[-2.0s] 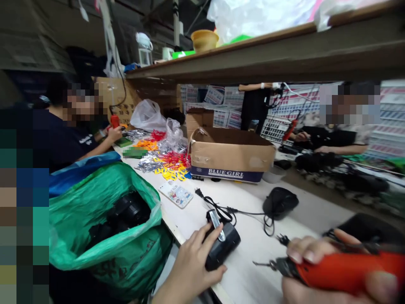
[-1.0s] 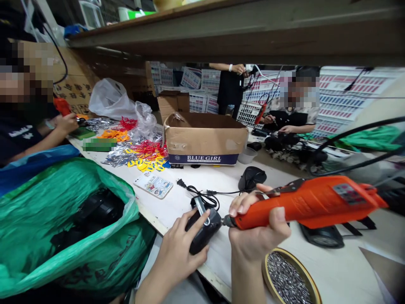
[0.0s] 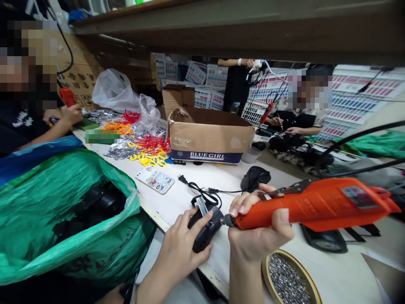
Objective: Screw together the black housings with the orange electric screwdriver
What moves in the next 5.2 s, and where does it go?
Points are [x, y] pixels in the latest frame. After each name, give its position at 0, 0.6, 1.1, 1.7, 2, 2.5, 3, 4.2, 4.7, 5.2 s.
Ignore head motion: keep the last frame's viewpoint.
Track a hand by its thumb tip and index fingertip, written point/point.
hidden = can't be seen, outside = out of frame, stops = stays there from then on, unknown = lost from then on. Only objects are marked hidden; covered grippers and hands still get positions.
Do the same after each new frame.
orange electric screwdriver: [313, 207] [305, 204] [286, 191] [255, 174] [259, 179] [252, 178] [215, 161] hidden [305, 220] [305, 220]
black housing with power cord: [206, 227] [206, 229] [205, 228] [205, 226] [204, 226] [203, 225] [202, 222] [1, 174] [97, 207] hidden
left hand: [204, 244]/[212, 214] [206, 245]/[212, 214] [207, 248]/[212, 214] [207, 250]/[210, 213] [206, 245]/[210, 212] [207, 243]/[209, 213] [206, 238]/[204, 208] [35, 178]/outside [101, 211]/[93, 199] [203, 231]/[205, 218]
right hand: [281, 207]/[260, 189] [270, 204]/[255, 190] [249, 192]/[243, 183] [224, 183]/[224, 181] [225, 188]/[225, 184] [217, 189]/[218, 182] [194, 175]/[194, 175] unknown

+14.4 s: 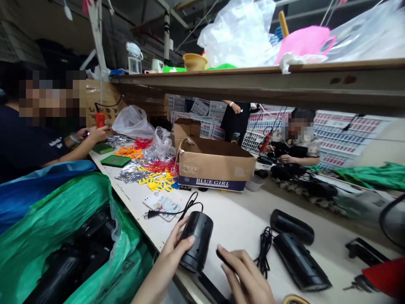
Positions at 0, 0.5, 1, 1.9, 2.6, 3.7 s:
black housing with power cord: [196, 241] [201, 253] [204, 254] [207, 251] [212, 255] [213, 261]
left hand: [193, 234]/[190, 217] [204, 256]/[202, 229] [204, 246]/[204, 229] [208, 264]/[203, 233] [212, 271]/[210, 232] [213, 277]/[212, 237]
right hand: [224, 262]/[214, 245] [212, 247]/[206, 234] [214, 245]/[209, 233] [214, 247]/[209, 237] [217, 252]/[212, 242] [219, 261]/[216, 250]

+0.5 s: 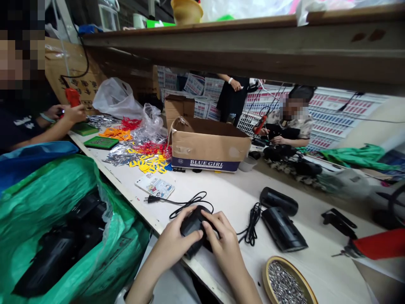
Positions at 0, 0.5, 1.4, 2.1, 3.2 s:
black housing with power cord: [195, 228] [198, 228] [201, 226] [205, 229] [206, 234]
left hand: [198, 230]/[196, 207] [198, 222]/[198, 207] [201, 237]/[197, 210] [205, 242]/[203, 209] [206, 247]/[205, 214]
right hand: [205, 222]/[200, 211] [208, 221]/[203, 210] [208, 222]/[202, 214] [211, 226]/[206, 218] [212, 234]/[209, 225]

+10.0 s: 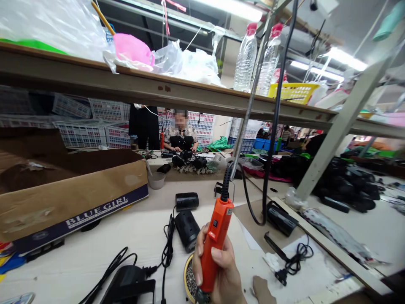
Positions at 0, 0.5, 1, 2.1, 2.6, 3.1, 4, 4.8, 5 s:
orange electric screwdriver: [214, 245] [209, 258] [218, 236] [104, 236] [57, 244] [147, 222] [205, 195] stops
black housing with power cord: [123, 287] [123, 287] outside outside outside outside outside [138, 252] [138, 251]
right hand: [214, 247]/[207, 238] [205, 280]/[192, 236] [199, 238]/[200, 231] [113, 242]/[113, 241] [61, 265]/[80, 261] [142, 225]/[143, 221] [120, 297]/[116, 274] [155, 237]/[154, 226] [174, 242]/[170, 246]

